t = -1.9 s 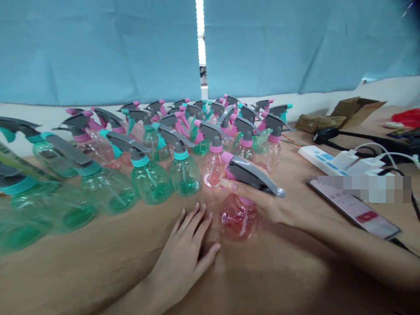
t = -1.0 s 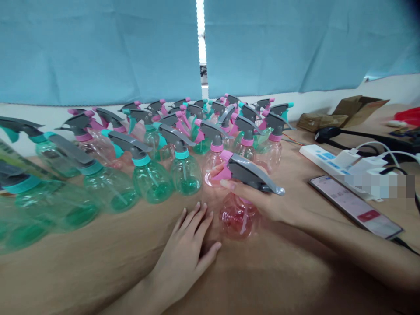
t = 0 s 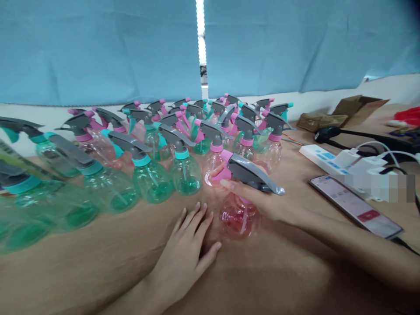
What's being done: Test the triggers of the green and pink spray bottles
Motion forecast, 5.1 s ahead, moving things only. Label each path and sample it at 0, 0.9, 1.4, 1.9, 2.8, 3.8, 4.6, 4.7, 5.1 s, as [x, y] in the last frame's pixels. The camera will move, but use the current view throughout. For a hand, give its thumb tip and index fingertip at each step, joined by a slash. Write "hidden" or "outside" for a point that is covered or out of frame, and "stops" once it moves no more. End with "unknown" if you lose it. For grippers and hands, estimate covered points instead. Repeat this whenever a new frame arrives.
pink spray bottle: [240, 205] [242, 206] [240, 205] [238, 203] [272, 194] [277, 147] [279, 150] stops
left hand: [218, 243]/[215, 215] [218, 242]/[214, 215] [218, 243]/[214, 215] [218, 243]/[213, 216] [215, 231]/[215, 212] [271, 214]/[273, 198] [252, 230]/[255, 211] [241, 238]/[244, 217] [147, 293]/[160, 261]
right hand: [223, 182]/[242, 188] [228, 183]/[231, 186] [221, 186]/[237, 192] [220, 188]/[222, 182] [303, 190]/[290, 183] [290, 132]/[290, 125] [299, 175]/[301, 158] [277, 187]/[277, 170] [166, 249]/[163, 231]

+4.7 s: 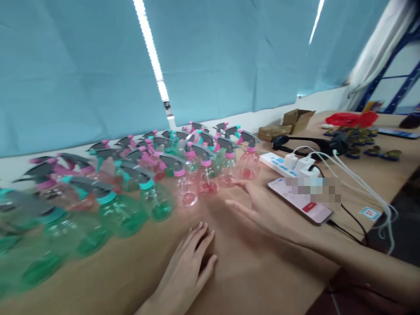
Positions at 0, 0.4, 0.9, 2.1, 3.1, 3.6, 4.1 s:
green spray bottle: hidden outside outside hidden [179, 266] [168, 246] [172, 239]
left hand: [213, 256]/[215, 234] outside/[132, 303] outside outside [212, 283]/[182, 235] [181, 276]/[172, 237] [179, 274]/[175, 239]
right hand: [232, 201]/[233, 186] [136, 286]/[133, 267] outside outside [139, 260]/[144, 239] [152, 224]/[153, 220] [157, 219]/[167, 221]

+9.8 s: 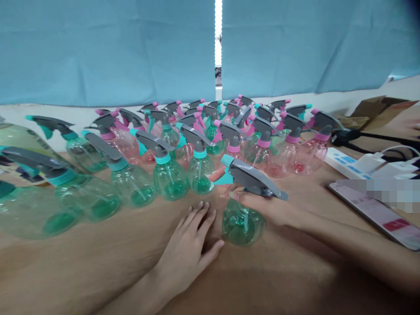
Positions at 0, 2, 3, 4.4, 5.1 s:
right hand: [233, 195]/[215, 182] [237, 197]/[229, 192] [236, 194]/[217, 186] unknown

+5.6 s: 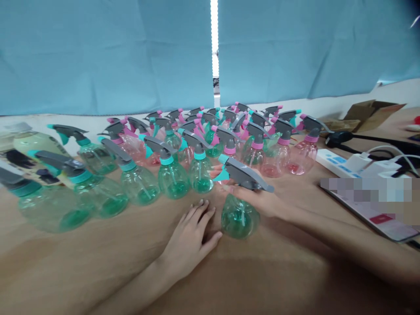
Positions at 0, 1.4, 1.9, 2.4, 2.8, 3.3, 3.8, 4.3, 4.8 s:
green spray bottle: [240, 208] outside [2, 256] [9, 227] stops
green spray bottle: [45, 203] [45, 203] [49, 214] [59, 211] [49, 221] [93, 283] [204, 242] [216, 224] [219, 219]
left hand: [218, 232]/[215, 209] outside unknown
right hand: [223, 188]/[218, 178] outside [14, 234]/[49, 195] [25, 228]/[54, 189] [17, 245]/[45, 208] outside/[90, 259] [169, 254]/[171, 214] [191, 205]/[192, 199] [199, 193]/[205, 200]

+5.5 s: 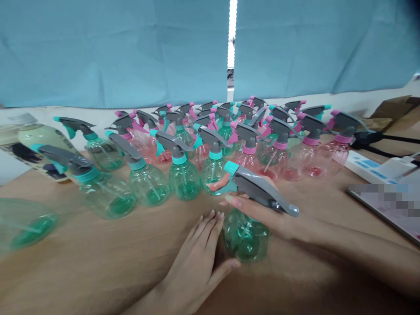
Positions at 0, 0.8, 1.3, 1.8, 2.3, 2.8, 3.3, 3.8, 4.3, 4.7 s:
right hand: [229, 202]/[219, 197] [231, 206]/[218, 196] [232, 202]/[222, 193] [233, 202]/[224, 195] [233, 198]/[237, 199] [233, 199]/[239, 206] [231, 202]/[233, 198] [233, 205]/[224, 193] [232, 205]/[215, 185] [233, 205]/[217, 185]

